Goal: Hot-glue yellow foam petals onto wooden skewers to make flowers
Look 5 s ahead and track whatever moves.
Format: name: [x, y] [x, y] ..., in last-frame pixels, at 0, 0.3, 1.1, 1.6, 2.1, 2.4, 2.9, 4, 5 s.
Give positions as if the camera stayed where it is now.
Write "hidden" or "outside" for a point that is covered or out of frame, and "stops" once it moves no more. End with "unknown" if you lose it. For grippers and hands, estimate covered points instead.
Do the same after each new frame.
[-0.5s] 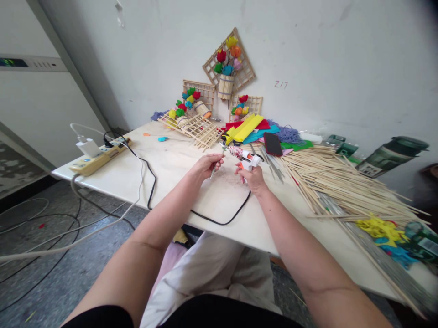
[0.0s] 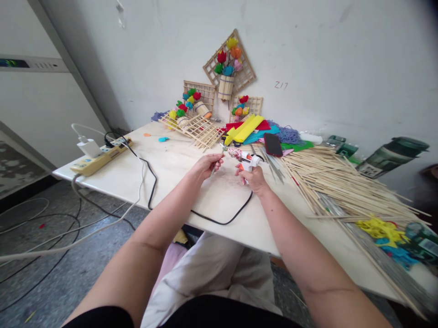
white patterned hot glue gun: [245, 159] [247, 158] [246, 158] [245, 158] [246, 159] [246, 159] [245, 158] [237, 165] [241, 165]

